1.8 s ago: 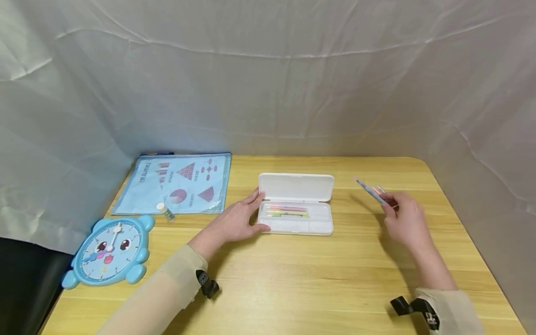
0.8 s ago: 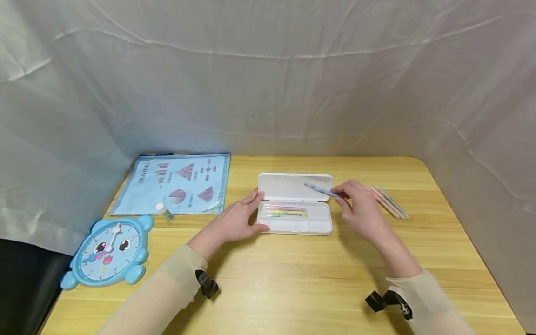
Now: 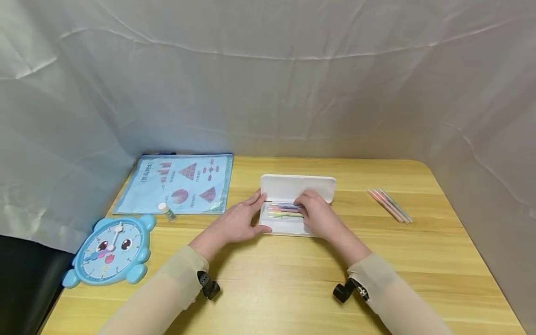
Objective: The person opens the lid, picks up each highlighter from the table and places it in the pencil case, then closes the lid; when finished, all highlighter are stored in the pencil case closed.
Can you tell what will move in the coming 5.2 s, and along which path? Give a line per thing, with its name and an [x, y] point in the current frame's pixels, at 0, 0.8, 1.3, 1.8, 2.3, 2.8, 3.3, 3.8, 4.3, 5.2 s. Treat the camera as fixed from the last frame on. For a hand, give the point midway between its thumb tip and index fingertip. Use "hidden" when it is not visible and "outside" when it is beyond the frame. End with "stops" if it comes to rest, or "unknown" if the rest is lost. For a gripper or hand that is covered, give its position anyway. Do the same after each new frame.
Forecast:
peach highlighter: [385, 206] [385, 206] [385, 206] [385, 206] [385, 206] [385, 206] [386, 206] [386, 207] [390, 202] [342, 187]
right hand: [298, 207] [303, 210] [303, 206] [320, 203] [361, 203] [393, 211] [399, 218] [399, 219] [405, 213] [362, 197]

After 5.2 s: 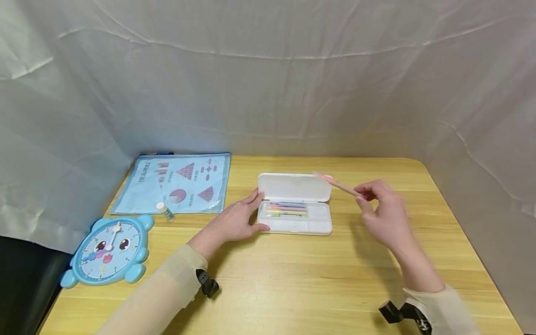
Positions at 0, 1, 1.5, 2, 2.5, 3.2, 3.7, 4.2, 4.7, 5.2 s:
peach highlighter: [338, 185] [286, 220] [284, 227] stops
coral pink highlighter: [387, 202] [387, 202] [387, 202] [387, 202] [387, 202] [387, 202] [389, 204] [386, 205] [380, 189] [345, 185]
right hand: [358, 195] [303, 222] [298, 226] [300, 223] [324, 211] [385, 198] [397, 210] [396, 212] [389, 196] [359, 193]

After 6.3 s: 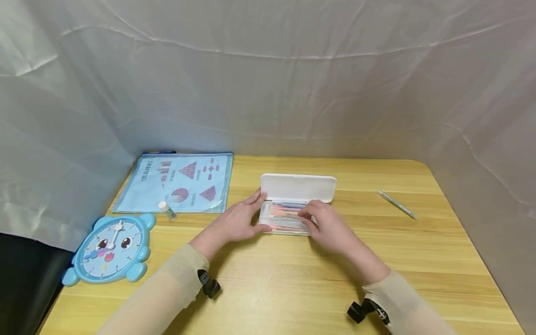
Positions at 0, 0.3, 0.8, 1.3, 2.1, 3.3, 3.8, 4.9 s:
gray-green highlighter: [398, 205] [398, 205] [398, 205] [398, 205] [398, 205] [397, 203] [378, 191] [302, 207]
right hand: [301, 218] [296, 223] [295, 226] [306, 218] [390, 196] [402, 207] [386, 196] [318, 211]

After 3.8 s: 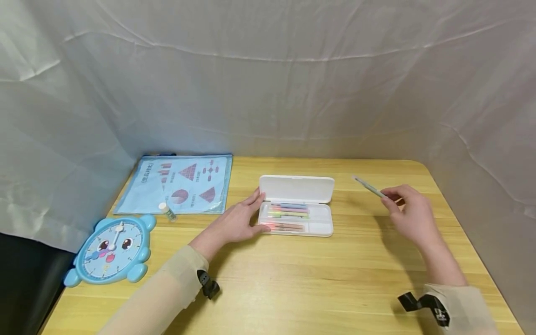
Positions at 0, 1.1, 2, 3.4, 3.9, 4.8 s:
gray-green highlighter: [374, 190] [299, 207] [285, 221] stops
right hand: [383, 196] [316, 211] [293, 223] [295, 217] [310, 197] [338, 172]

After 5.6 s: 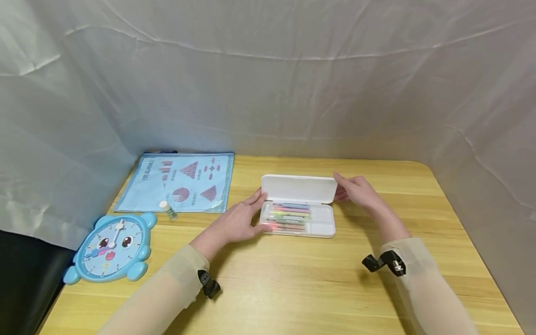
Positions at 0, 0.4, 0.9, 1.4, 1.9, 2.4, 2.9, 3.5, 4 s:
white pencil case with hinged lid: [299, 206] [299, 206] [298, 206] [298, 208] [298, 211] [298, 213] stops
left hand: [271, 209] [271, 207] [267, 204] [268, 205] [269, 198] [268, 192] [268, 196] [272, 208] [272, 213]
right hand: [333, 183] [332, 185] [333, 186] [333, 188] [335, 193] [335, 197] [333, 202] [330, 212] [328, 217]

